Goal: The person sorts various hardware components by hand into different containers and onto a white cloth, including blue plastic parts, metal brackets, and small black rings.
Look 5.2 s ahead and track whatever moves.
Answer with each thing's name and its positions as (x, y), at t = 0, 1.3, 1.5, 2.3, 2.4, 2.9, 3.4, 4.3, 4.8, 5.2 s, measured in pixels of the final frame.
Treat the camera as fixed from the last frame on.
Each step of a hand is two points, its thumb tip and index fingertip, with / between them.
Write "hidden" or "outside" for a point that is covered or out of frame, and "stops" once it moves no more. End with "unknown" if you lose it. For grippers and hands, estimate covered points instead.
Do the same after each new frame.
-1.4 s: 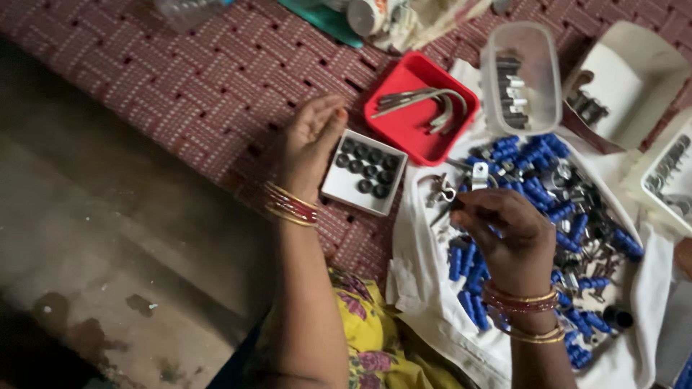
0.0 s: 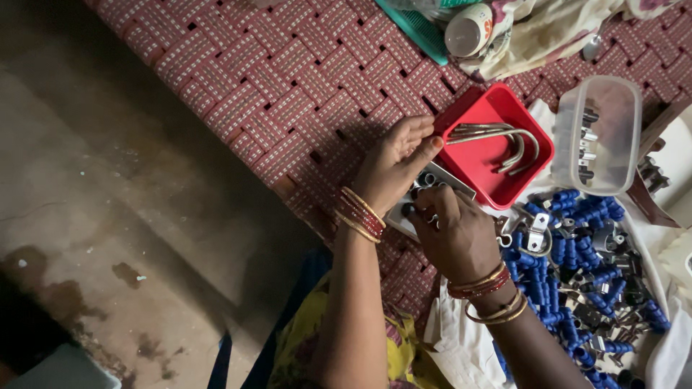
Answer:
small black ring: (409, 210) (420, 193) stops
left hand: (440, 142)/(434, 118) (459, 146)/(454, 125) (482, 156)/(473, 129) (563, 270)/(578, 248) (558, 276)/(575, 255) (547, 298)/(568, 275) (538, 310)/(558, 276) (546, 291)/(553, 278) (540, 281)/(550, 275) (550, 285)/(561, 273)
right hand: (415, 211)/(427, 203) (562, 271)/(578, 266) (580, 279)/(593, 275) (652, 341)/(640, 335) (655, 342)/(637, 334) (644, 338)/(638, 331) (612, 327)/(622, 325) (563, 316)/(571, 302) (566, 317)/(575, 306) (582, 319)/(600, 309)

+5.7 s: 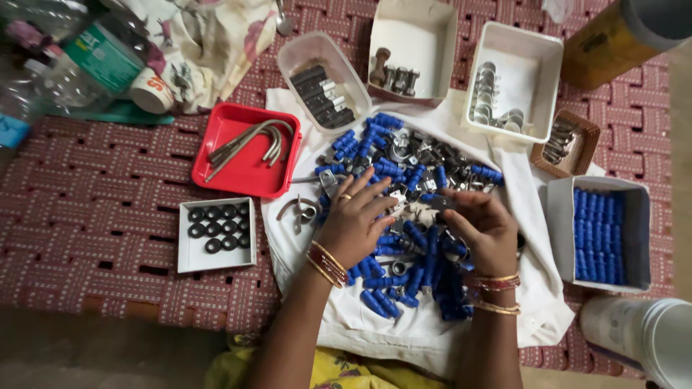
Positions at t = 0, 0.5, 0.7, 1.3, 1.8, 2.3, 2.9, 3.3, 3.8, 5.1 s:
dark metal bracket: (442, 202) (443, 193) (437, 164) (352, 62) (340, 51) (311, 49) (301, 53) (300, 56) (301, 60) (300, 72)
left hand: (390, 220)/(394, 204) (345, 172)/(336, 143) (326, 155)/(312, 122) (327, 146)/(303, 107) (322, 142)/(299, 99) (324, 145)/(307, 103) (327, 146)/(315, 106) (328, 144)/(317, 106) (330, 144)/(316, 107) (353, 151)/(349, 122)
right hand: (445, 215)/(452, 197) (451, 199)/(453, 189) (437, 180)/(448, 161) (360, 74)/(358, 57) (341, 69)/(338, 42) (317, 52)/(316, 36) (305, 53)/(301, 44) (305, 59)/(306, 48) (303, 58)/(309, 53) (471, 184)/(474, 177)

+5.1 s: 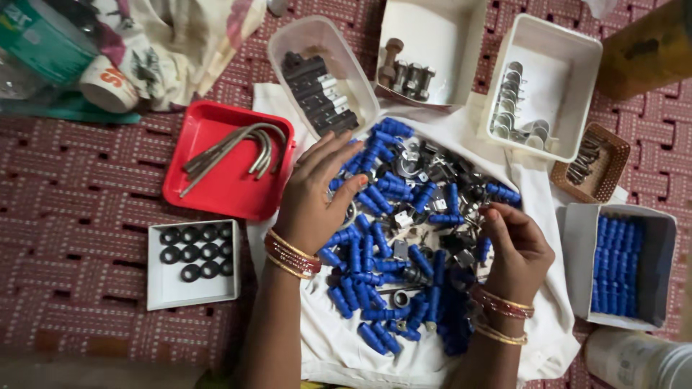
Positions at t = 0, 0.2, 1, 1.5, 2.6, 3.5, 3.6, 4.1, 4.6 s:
blue ribbed plastic plug: hidden hidden hidden hidden outside (619, 328) (607, 321) (558, 292) (568, 297)
left hand: (362, 180)/(359, 145) (388, 194)/(388, 162) (440, 275)/(438, 264) (426, 285)/(437, 262) (581, 363)/(575, 334) (598, 341)/(599, 303) (596, 341)/(600, 302) (569, 329)/(590, 296) (563, 330)/(586, 293)
right hand: (493, 214)/(496, 205) (491, 211)/(494, 204) (540, 227)/(544, 220) (570, 242)/(575, 233) outside (609, 291)/(603, 269) (596, 289)/(593, 270) (570, 288)/(568, 269) (565, 277)/(563, 266)

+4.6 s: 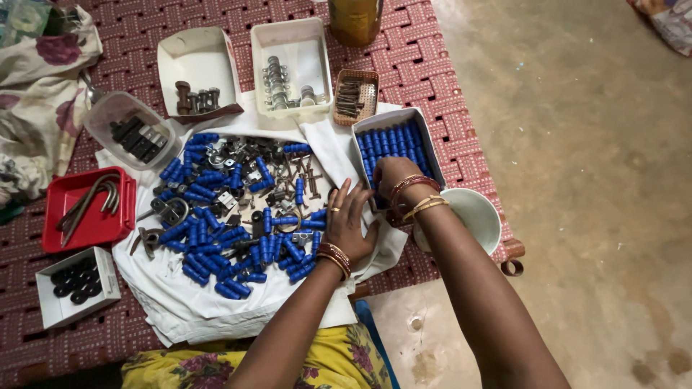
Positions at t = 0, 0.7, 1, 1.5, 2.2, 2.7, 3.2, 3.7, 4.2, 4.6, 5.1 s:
left hand: (375, 225)/(369, 190) (373, 221)/(367, 190) (364, 234)/(359, 204) (229, 281)/(204, 259) (228, 286)/(222, 262) (231, 285)/(222, 259) (232, 285)/(215, 255) (248, 274)/(235, 252) (246, 259)/(243, 244) (253, 262)/(253, 244) (247, 219)/(236, 193)
right hand: (380, 188)/(377, 181) (370, 181)/(376, 164) (339, 259)/(339, 243) (308, 287)/(306, 279) (247, 271)/(238, 257) (251, 260)/(245, 252) (251, 258)/(255, 254) (260, 255)/(265, 251) (255, 268)/(251, 241) (259, 265)/(247, 253) (279, 244)/(280, 240)

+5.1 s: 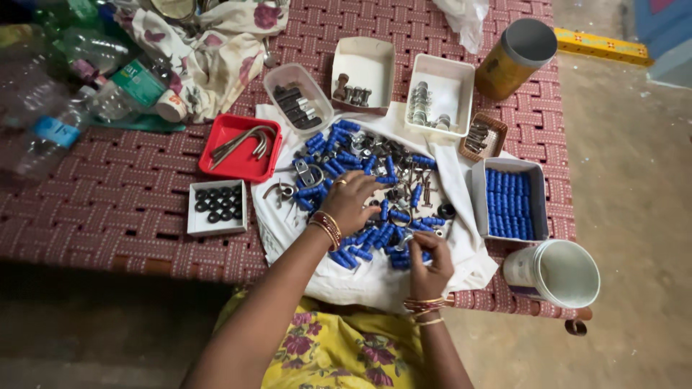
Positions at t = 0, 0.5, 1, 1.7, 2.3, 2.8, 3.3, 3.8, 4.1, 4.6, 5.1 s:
curved silver metal clamp: (409, 232) (445, 176) (441, 129) (439, 90) (429, 91) (426, 90) (421, 87) stops
left hand: (378, 210)/(378, 186) (396, 204)/(393, 175) (399, 200)/(395, 168) (411, 152)/(413, 115) (419, 131)/(418, 95) (416, 137)/(414, 100) (413, 136)/(412, 103) (387, 160)/(390, 144) (374, 197)/(379, 173) (364, 210)/(369, 185) (364, 210)/(367, 188)
right hand: (414, 240)/(417, 238) (451, 178)/(452, 173) (446, 143)/(448, 124) (452, 106)/(444, 92) (444, 107)/(433, 92) (439, 104)/(426, 90) (448, 102)/(438, 90) (428, 173)/(433, 148) (422, 237)/(428, 209) (417, 250)/(424, 221) (416, 249)/(424, 221)

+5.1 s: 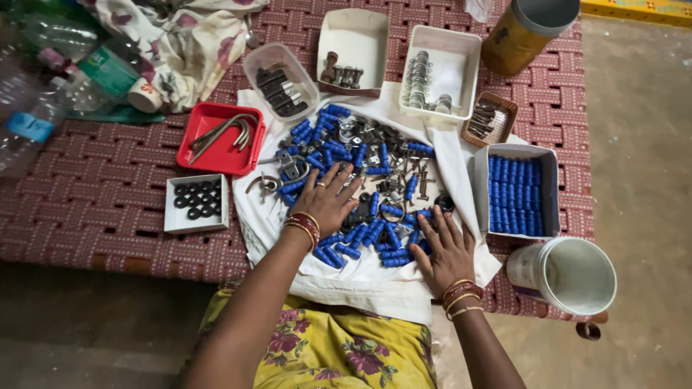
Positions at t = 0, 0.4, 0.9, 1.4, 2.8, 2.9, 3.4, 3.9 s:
long rusty screw: (424, 184) (424, 184) (424, 184) hidden (432, 183) (440, 180) (478, 163) (501, 131)
left hand: (356, 203)/(360, 179) (361, 219)/(364, 199) (400, 205)/(401, 186) (420, 197)/(423, 180) (431, 191)/(439, 173) (435, 192)/(441, 169) (474, 175)/(476, 153) (440, 176)/(463, 140)
right hand: (412, 247)/(421, 215) (412, 247)/(422, 216) (412, 248)/(423, 214) (408, 249)/(422, 213) (419, 244)/(437, 212) (428, 241)/(450, 212) (484, 170)/(485, 164) (515, 135)/(520, 130)

